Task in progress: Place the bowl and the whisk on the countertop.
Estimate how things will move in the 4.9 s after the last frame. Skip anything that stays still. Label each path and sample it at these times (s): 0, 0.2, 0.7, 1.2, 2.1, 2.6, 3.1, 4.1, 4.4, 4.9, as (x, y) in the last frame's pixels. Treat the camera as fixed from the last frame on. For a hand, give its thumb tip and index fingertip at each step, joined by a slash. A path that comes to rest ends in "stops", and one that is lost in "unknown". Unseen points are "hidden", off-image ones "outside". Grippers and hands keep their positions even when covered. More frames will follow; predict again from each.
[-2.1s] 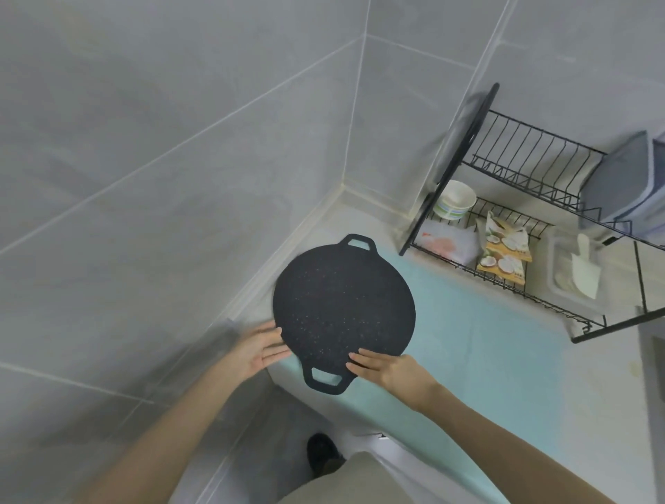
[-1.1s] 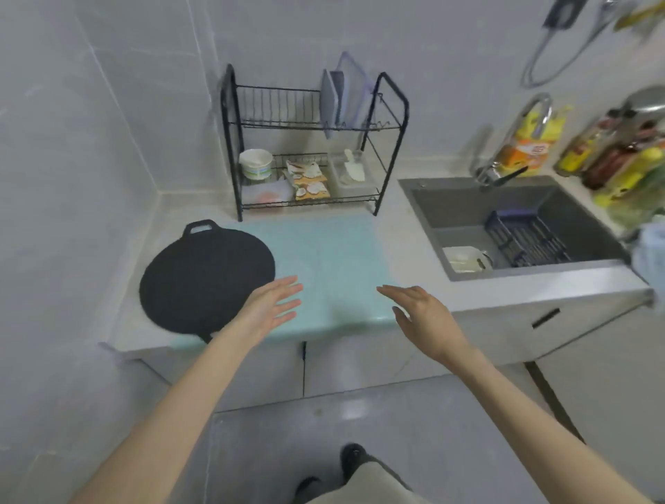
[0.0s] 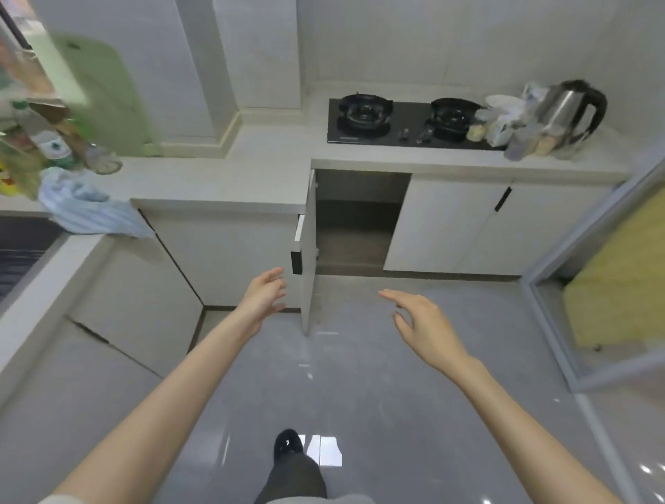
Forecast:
white cabinet door with dark inner panel: (308, 249) (308, 249) (306, 249) (318, 235) (363, 214) stops
white cabinet door with black handle: (530, 229) (530, 229) (530, 229) (530, 229) (530, 229) (538, 227) (544, 231) (588, 252) (595, 251) (597, 254)
left hand: (280, 281)/(282, 268) (296, 245)/(287, 234) (316, 234)/(306, 229) (379, 227)/(357, 220) (500, 170)/(506, 157) (497, 174)/(505, 160) (542, 176)/(534, 179) (662, 216)/outside outside (647, 213)/(645, 218)
right hand: (398, 315)/(380, 293) (394, 277)/(380, 259) (392, 217)/(384, 207) (432, 199)/(423, 191) (532, 188)/(531, 185) (513, 198)/(510, 194) (549, 224)/(535, 215) outside outside outside

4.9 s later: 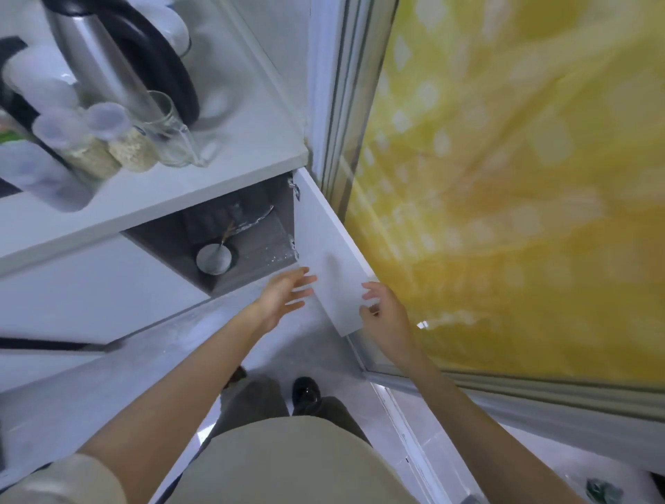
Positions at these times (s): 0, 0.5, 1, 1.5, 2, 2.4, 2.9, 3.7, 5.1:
white cabinet door with black handle: (330, 255) (290, 260) (290, 260) (290, 260) (290, 260) (290, 260) (290, 260) (290, 260) (321, 268)
white bowl: (214, 259) (214, 259) (214, 259) (213, 261) (220, 270) (239, 276) (239, 283) (164, 323) (240, 240)
whisk with orange handle: (222, 242) (222, 242) (222, 242) (222, 242) (223, 250) (237, 255) (238, 263) (162, 286) (241, 199)
left hand: (303, 272)/(311, 271) (160, 283)/(171, 278) (187, 290)/(194, 283) (216, 284)/(221, 280) (220, 279)/(220, 274) (241, 280)/(222, 263) (241, 287)/(229, 277) (168, 329)/(142, 307) (242, 250)/(218, 224)
right hand: (362, 307)/(361, 286) (242, 290)/(241, 285) (222, 277)/(222, 272) (223, 267)/(229, 257) (237, 270)/(234, 261) (253, 275)/(247, 268) (256, 280)/(251, 271) (200, 312)/(189, 292) (332, 264)/(328, 256)

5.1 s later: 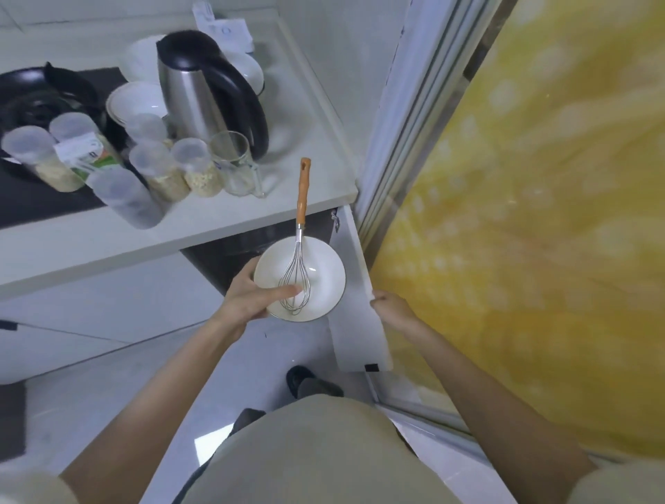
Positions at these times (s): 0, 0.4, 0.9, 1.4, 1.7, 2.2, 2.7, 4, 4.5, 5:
white cabinet door with black handle: (355, 301) (302, 274) (339, 242) stops
white bowl: (300, 279) (157, 345) outside outside hidden hidden hidden hidden hidden hidden
whisk with orange handle: (299, 237) (153, 295) outside outside hidden hidden hidden hidden hidden hidden
left hand: (301, 288)/(279, 259) (157, 358)/(136, 323) outside outside unknown
right hand: (372, 303)/(367, 292) (273, 307)/(272, 310) outside outside unknown

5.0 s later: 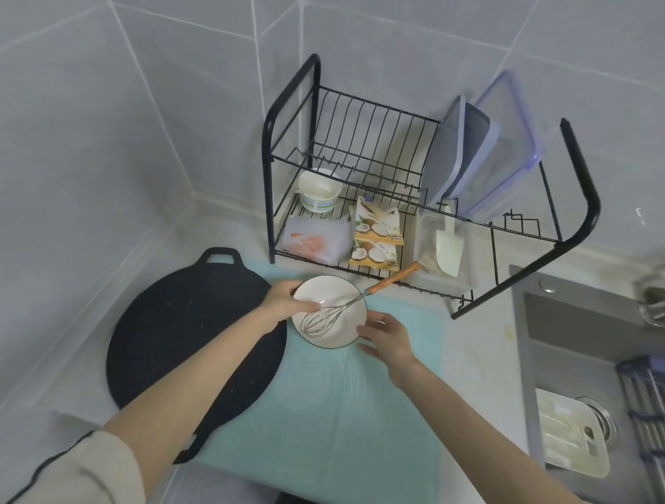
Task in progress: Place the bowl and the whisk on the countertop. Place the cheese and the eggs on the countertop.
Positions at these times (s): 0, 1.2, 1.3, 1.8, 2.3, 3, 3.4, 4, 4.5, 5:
whisk with orange handle: (357, 298) (481, 446) (481, 446) hidden hidden hidden hidden hidden hidden hidden
left hand: (321, 310)/(316, 294) outside outside unknown
right hand: (358, 328)/(362, 316) outside outside unknown

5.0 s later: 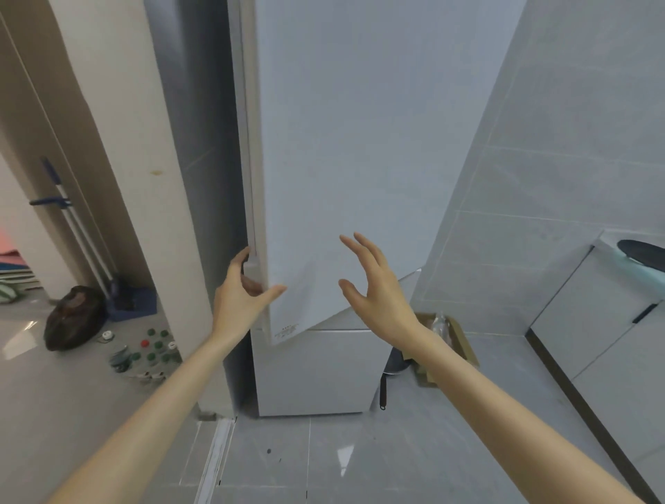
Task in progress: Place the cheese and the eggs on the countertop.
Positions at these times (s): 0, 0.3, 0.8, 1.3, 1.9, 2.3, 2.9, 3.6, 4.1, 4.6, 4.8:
upper refrigerator door: (364, 161) (417, 197) (590, 225) (615, 177) (620, 122) (620, 122) (620, 122) (620, 122) (620, 122) (620, 122) hidden
gold and blue cheese packet: hidden hidden (530, 283) (530, 283) (530, 283) (530, 267) (541, 267) outside outside outside outside
gold and blue cheese packet: hidden hidden hidden (570, 287) (570, 287) (567, 279) (587, 280) outside outside outside outside
left hand: (284, 285)/(245, 248) (376, 373)/(347, 319) (508, 411)/(536, 369) (555, 360)/(587, 329) (557, 211)/(570, 206) (532, 269)/(540, 263) (537, 277)/(531, 273) outside outside outside outside
right hand: (343, 279)/(341, 236) (408, 338)/(418, 287) (642, 381)/(631, 359) outside (653, 235)/(622, 221) (570, 301)/(563, 279) (584, 278)/(583, 277) outside outside outside outside

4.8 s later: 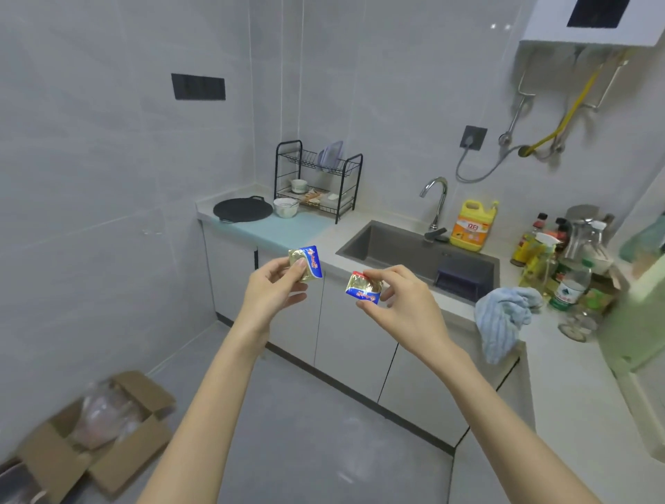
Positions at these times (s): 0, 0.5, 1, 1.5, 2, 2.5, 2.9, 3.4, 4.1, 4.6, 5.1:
gold and blue cheese packet: (306, 263) (306, 209) (287, 200) (269, 214) (265, 224) (264, 219) (265, 220) (265, 220) hidden hidden hidden
gold and blue cheese packet: (364, 288) (343, 225) (315, 206) (288, 210) (275, 220) (273, 217) (274, 218) (274, 218) hidden hidden hidden
left hand: (302, 260)/(306, 261) (301, 211)/(304, 212) (285, 200)/(283, 203) (265, 212)/(263, 214) (264, 219)/(264, 222) (260, 213)/(261, 213) (255, 211)/(256, 211) (242, 214)/(238, 214) (215, 303)/(205, 294) outside unknown
right hand: (358, 299)/(361, 271) (341, 230)/(341, 217) (314, 209)/(313, 202) (286, 211)/(286, 206) (274, 220)/(274, 218) (277, 219)/(276, 216) (278, 215)/(274, 211) (267, 219)/(258, 214) (232, 293)/(215, 289) outside unknown

